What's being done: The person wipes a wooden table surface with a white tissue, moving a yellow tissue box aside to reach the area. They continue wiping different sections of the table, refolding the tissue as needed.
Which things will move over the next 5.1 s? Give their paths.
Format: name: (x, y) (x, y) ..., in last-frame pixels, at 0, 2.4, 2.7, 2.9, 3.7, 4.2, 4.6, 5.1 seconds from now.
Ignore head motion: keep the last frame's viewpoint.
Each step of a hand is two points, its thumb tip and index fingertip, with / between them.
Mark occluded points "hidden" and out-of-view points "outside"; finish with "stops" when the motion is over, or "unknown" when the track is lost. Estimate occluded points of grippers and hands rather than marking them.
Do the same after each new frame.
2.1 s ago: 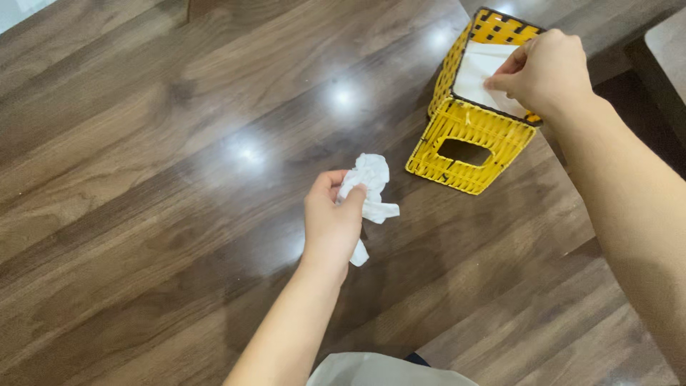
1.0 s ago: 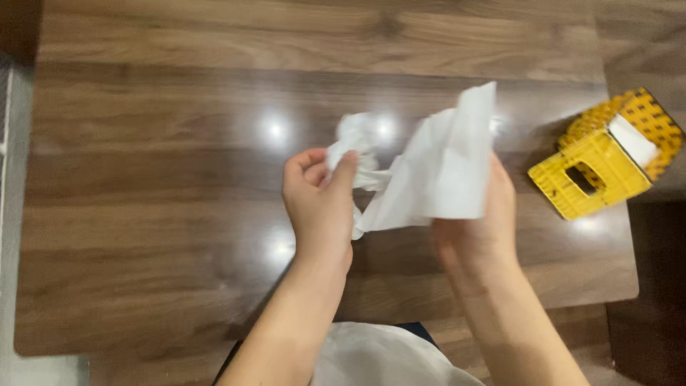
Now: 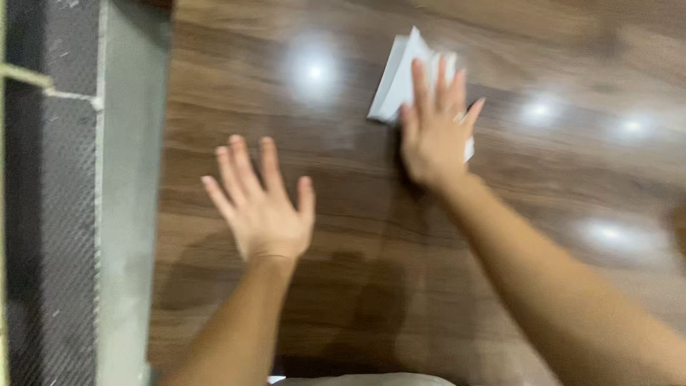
white tissue sheet: (416, 86) (445, 117) (502, 172) (409, 269) (343, 306) (321, 323) (493, 264) (386, 360)
left hand: (306, 177)/(262, 138) (289, 152)/(260, 115) unknown
right hand: (396, 91)/(415, 37) (423, 123)/(420, 69) (470, 170)/(482, 121) (384, 276)/(375, 235) (336, 316)/(301, 288) (315, 341)/(291, 307) (465, 262)/(494, 229) (378, 376)/(369, 340)

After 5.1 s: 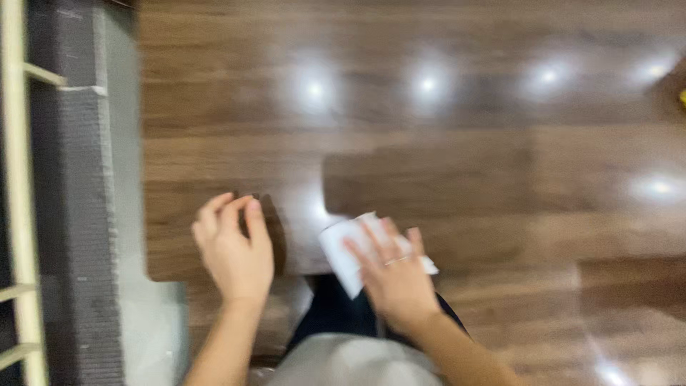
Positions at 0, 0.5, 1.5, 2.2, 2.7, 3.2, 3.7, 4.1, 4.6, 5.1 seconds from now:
white tissue sheet: (364, 252) (439, 160) (403, 261) (499, 292) (546, 308) outside outside outside outside outside
left hand: (258, 203)/(249, 199) (319, 195)/(323, 208) (401, 241)/(380, 198) (475, 288)/(460, 221) (532, 276)/(518, 246) outside outside outside outside outside
right hand: (361, 270)/(343, 235) (413, 173)/(424, 136) (394, 289)/(385, 255) (521, 290)/(509, 272) (565, 305)/(550, 283) outside outside outside outside outside

